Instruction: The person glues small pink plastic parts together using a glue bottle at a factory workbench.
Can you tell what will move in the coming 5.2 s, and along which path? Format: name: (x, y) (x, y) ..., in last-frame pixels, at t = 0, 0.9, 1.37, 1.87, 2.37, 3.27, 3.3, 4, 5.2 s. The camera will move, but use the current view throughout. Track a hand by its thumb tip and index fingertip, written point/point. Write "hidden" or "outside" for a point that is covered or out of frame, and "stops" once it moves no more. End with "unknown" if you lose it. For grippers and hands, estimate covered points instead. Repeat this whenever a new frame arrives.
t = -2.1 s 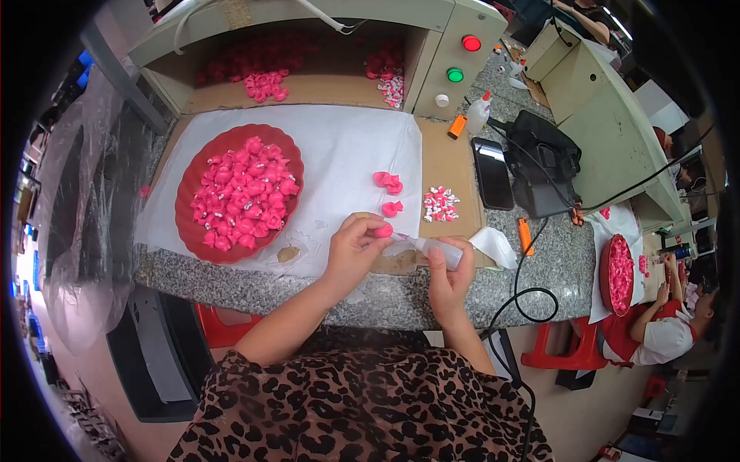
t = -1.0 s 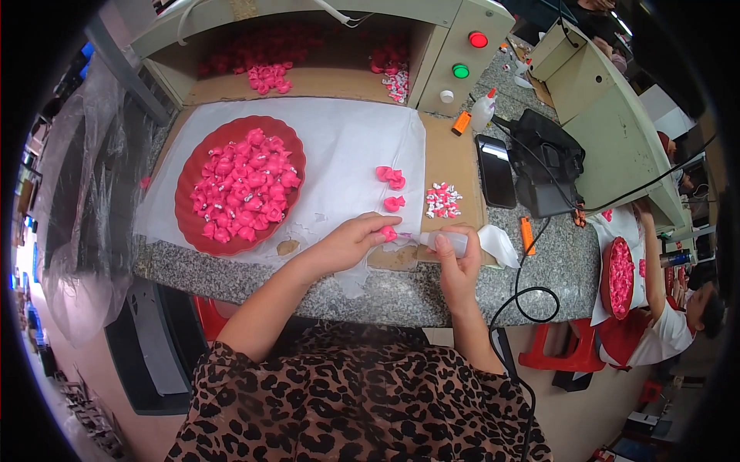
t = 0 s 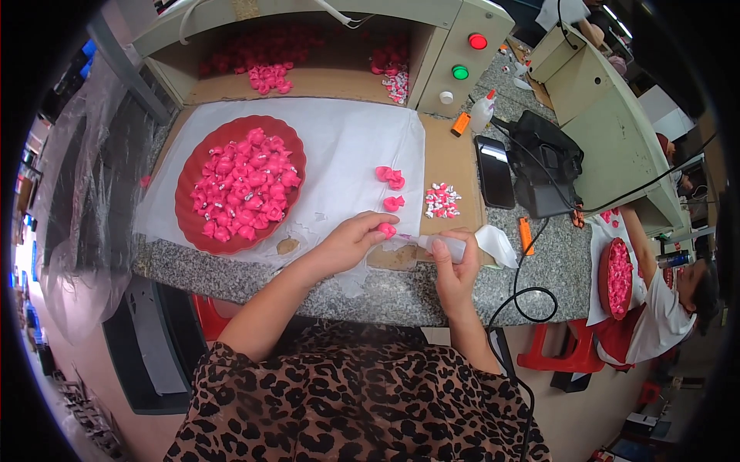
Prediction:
small translucent glue bottle with needle tip: (445, 247) (455, 237) (475, 240) (451, 197) (490, 234) (464, 234) (457, 238) (431, 251) (422, 258)
pink plastic toy body: (386, 230) (383, 226) (387, 228) (392, 233) (391, 233) (395, 237) (394, 237) (393, 242) (400, 245)
tiny pink and white plastic piece: hidden hidden hidden hidden hidden (430, 231) (430, 231) (404, 244) (404, 244)
left hand: (388, 238)/(398, 224) (387, 240)/(391, 228) (392, 244)/(386, 237) (395, 245)/(391, 236) (393, 244)/(391, 238) (395, 248)/(400, 231) (394, 247)/(399, 230) (398, 252)/(402, 236) (400, 247)/(415, 246)
right hand: (438, 245)/(443, 240) (459, 238)/(458, 229) (484, 229)/(468, 228) (438, 200)/(450, 189) (475, 230)/(474, 234) (446, 226)/(445, 228) (437, 232)/(435, 234) (413, 246)/(412, 247) (412, 246)/(404, 249)

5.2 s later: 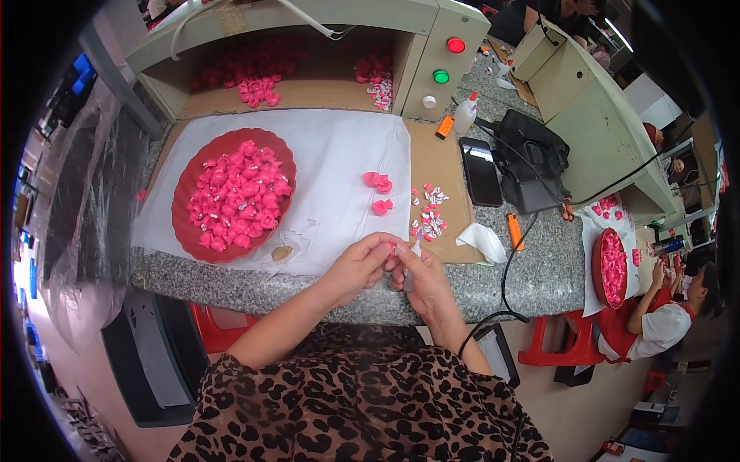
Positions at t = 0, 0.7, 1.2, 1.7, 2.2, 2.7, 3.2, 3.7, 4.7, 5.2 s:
small translucent glue bottle with needle tip: (413, 260) (414, 264) (413, 268) (412, 275) (412, 278) (419, 265) (422, 251) (445, 235) (425, 251) (427, 249)
pink plastic toy body: (391, 248) (392, 249) (394, 250) (393, 253) (373, 247) hidden hidden hidden hidden hidden
pink plastic toy body: (382, 207) (382, 207) (382, 207) (382, 207) (382, 207) (382, 207) (396, 243) (368, 226) (371, 233) (371, 233)
left hand: (391, 249)/(406, 248) (393, 254)/(407, 253) (397, 254)/(408, 261) (398, 255)/(408, 254) (366, 248)/(382, 248) (377, 220)/(375, 196) (402, 254)/(403, 246) (380, 238)/(377, 224) (377, 243)/(376, 229) (378, 244)/(377, 228)
right hand: (402, 248)/(395, 252) (403, 254)/(396, 260) (404, 254)/(398, 260) (407, 250)/(400, 258) (406, 250)/(403, 263) (428, 247)/(416, 248) (432, 242)/(414, 233) (448, 234)/(448, 226) (418, 250)/(427, 244) (418, 250)/(427, 244)

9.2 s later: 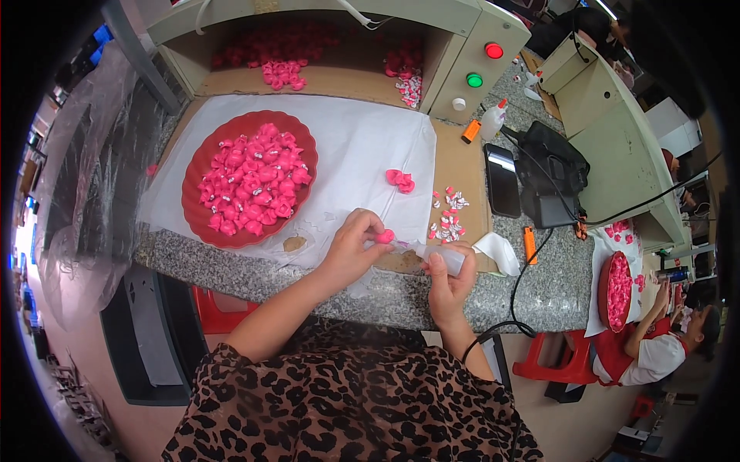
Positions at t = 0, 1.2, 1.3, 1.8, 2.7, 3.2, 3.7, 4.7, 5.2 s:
small translucent glue bottle with needle tip: (445, 259) (477, 241) (482, 243) (483, 254) (443, 261) (440, 262) (437, 260) (431, 264) (431, 265)
pink plastic toy body: (384, 236) (380, 232) (385, 231) (407, 236) (404, 240) (406, 243) (406, 246) stops
left hand: (389, 248)/(383, 236) (392, 247)/(381, 233) (394, 245)/(384, 233) (412, 248)/(406, 236) (408, 248)/(411, 234) (408, 248)/(410, 238) (408, 251)/(409, 242) (415, 250)/(430, 248) (414, 259)/(426, 255)
right hand: (437, 257)/(445, 253) (482, 242)/(475, 226) (487, 246)/(482, 230) (486, 251)/(482, 242) (435, 246)/(432, 245) (427, 249)/(425, 249) (423, 249)/(419, 247) (423, 248)/(415, 247) (422, 253)/(414, 254)

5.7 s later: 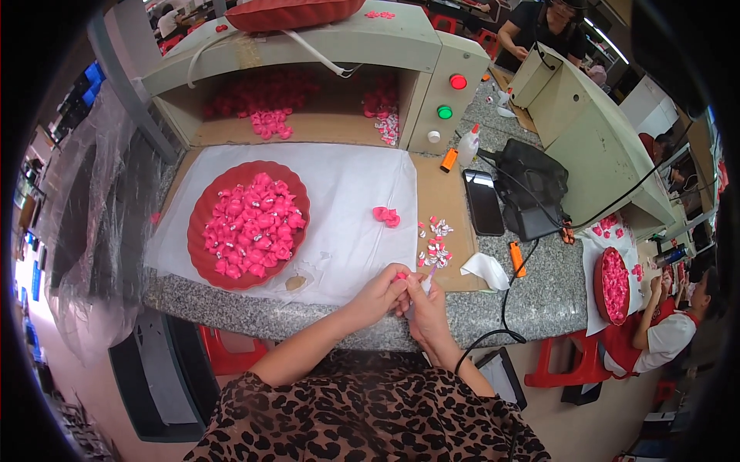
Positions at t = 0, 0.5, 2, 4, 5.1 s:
small translucent glue bottle with needle tip: (423, 289) (422, 293) (427, 283) (441, 272) (437, 286)
pink plastic toy body: (380, 214) (380, 214) (379, 238) (381, 264) (382, 267)
left hand: (407, 282)/(416, 284) (409, 284)/(416, 280) (382, 248)/(385, 236) (387, 276)/(385, 261) (387, 278)/(386, 264)
right hand: (413, 278)/(407, 284) (420, 273)/(409, 283) (435, 273)/(420, 264) (446, 270)/(444, 264) (428, 287)/(437, 281)

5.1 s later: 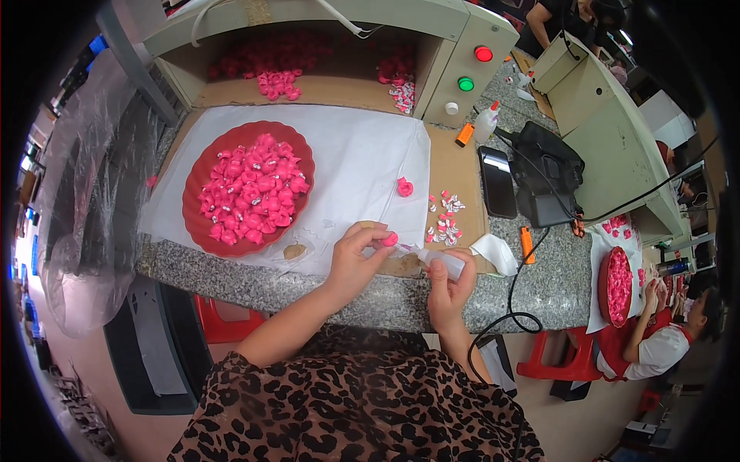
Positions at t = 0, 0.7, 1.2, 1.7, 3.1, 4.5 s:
small translucent glue bottle with needle tip: (445, 264) (449, 259) (452, 253) (450, 254) (471, 246) (454, 253)
right hand: (436, 264)/(445, 259) (444, 258)/(451, 252) (447, 253)/(452, 248) (442, 255)/(449, 249) (472, 248)/(471, 238) (433, 250)/(433, 251)

